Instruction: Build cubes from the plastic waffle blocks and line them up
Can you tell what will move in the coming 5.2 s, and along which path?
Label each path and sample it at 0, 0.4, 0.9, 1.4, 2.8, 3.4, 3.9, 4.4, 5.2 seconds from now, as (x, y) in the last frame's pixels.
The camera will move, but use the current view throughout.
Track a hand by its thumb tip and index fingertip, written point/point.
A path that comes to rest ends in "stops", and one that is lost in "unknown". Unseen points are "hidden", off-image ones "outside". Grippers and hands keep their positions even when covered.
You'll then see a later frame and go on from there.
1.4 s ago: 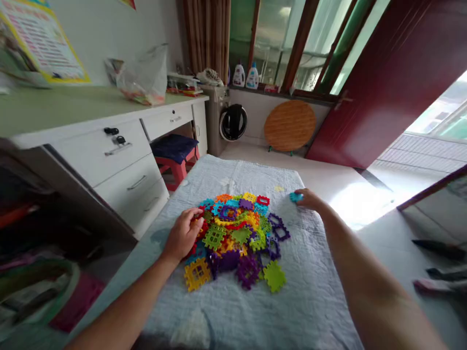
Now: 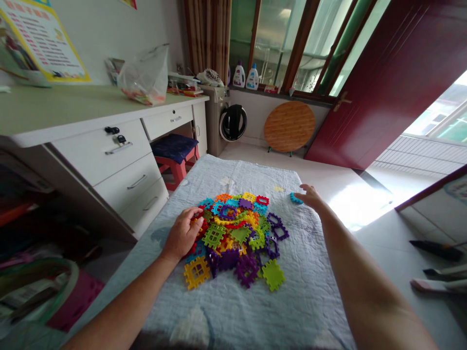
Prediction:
red waffle frame block: (262, 200) (262, 200) (264, 196) (270, 203) hidden (240, 205) (249, 209) stops
right hand: (295, 194)/(298, 187) (261, 198)/(260, 192) (265, 198)/(263, 200) (273, 194)/(270, 199) (262, 211)/(260, 202) (242, 205)/(239, 204) (259, 211)/(259, 203) (268, 209)/(268, 204) (268, 207)/(264, 203)

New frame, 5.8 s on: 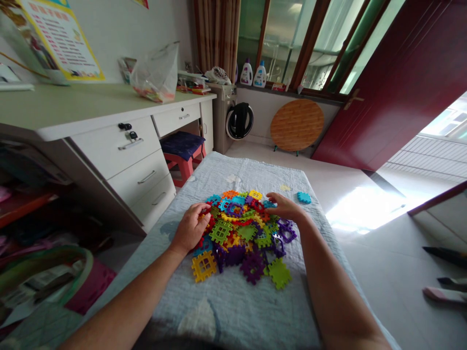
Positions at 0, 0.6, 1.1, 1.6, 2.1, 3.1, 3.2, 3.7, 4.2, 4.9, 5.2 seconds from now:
light blue waffle block: (269, 205) (269, 205) (269, 205) (269, 205) (271, 207) (277, 202) (277, 202) (276, 202) (276, 201) (305, 195) (304, 195)
right hand: (267, 211)/(265, 197) (267, 210)/(265, 200) (266, 207)/(265, 196) (269, 213)/(266, 201) (268, 213)/(267, 203) (275, 207)/(275, 198) (274, 207)/(275, 199) (273, 208)/(275, 197) (275, 207)/(276, 197) (307, 201)/(303, 190) (306, 201)/(301, 191)

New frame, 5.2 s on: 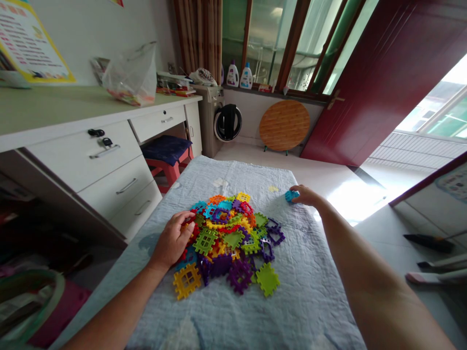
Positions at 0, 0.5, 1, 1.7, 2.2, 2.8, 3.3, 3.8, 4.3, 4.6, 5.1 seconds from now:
purple waffle frame block: (220, 215) (220, 215) (220, 215) (220, 215) (220, 215) (220, 215) (218, 214) (239, 208) (243, 213) stops
right hand: (294, 201)/(289, 191) (294, 201)/(289, 191) (292, 202)/(289, 189) (239, 214)/(233, 203) (244, 209)/(239, 207) (233, 222)/(222, 214) (229, 222)/(218, 216) (244, 210)/(243, 208) (248, 213)/(248, 211) (247, 218)/(244, 213) (243, 217)/(235, 212)

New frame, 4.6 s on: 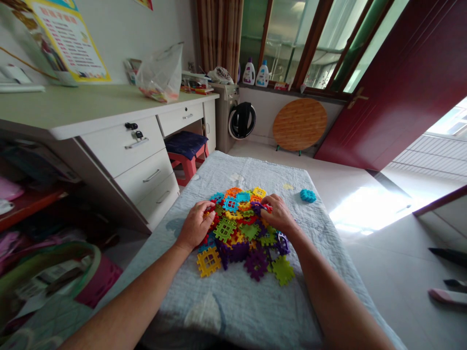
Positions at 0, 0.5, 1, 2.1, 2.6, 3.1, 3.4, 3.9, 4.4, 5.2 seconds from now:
purple waffle frame block: (258, 208) (257, 208) (258, 207) (259, 211) (260, 214) (261, 211) (260, 214) (260, 215) (261, 216) (287, 196)
right hand: (263, 211)/(260, 207) (260, 210)/(251, 205) (261, 212)/(252, 205) (262, 217)/(250, 203) (266, 221)/(252, 208) (266, 213)/(261, 212) (269, 220)/(265, 219) (268, 222)/(264, 220) (265, 223)/(258, 211) (289, 202)/(286, 192)

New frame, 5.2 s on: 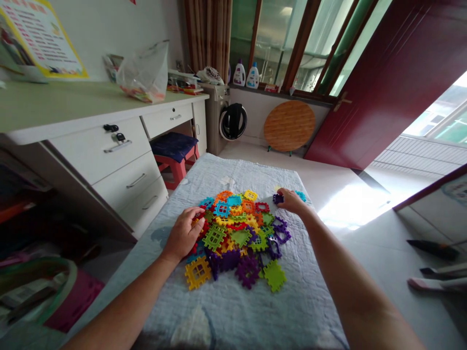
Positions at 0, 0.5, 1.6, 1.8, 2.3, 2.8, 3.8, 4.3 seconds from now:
red waffle frame block: (262, 207) (262, 207) (262, 207) (262, 207) (262, 207) (262, 207) (262, 211) (264, 222)
right hand: (280, 205)/(277, 194) (277, 207)/(276, 199) (288, 188)/(290, 180) (291, 187)/(292, 182) (284, 199)/(282, 191) (292, 179)/(295, 170) (266, 213)/(264, 215) (265, 213)/(267, 224)

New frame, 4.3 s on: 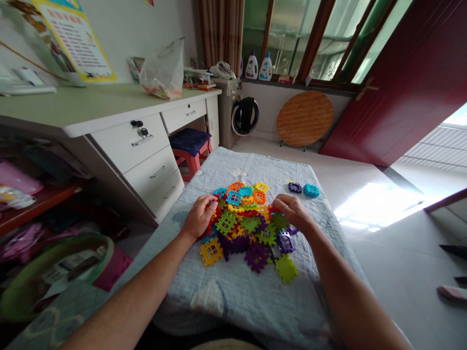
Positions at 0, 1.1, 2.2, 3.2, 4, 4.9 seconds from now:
red waffle frame block: (274, 209) (264, 205) (278, 208) (271, 201) (280, 200) (278, 199)
right hand: (275, 202)/(277, 212) (265, 203)/(262, 199) (269, 217)/(270, 201) (264, 206)/(265, 196) (277, 204)/(279, 194) (277, 203)/(278, 196)

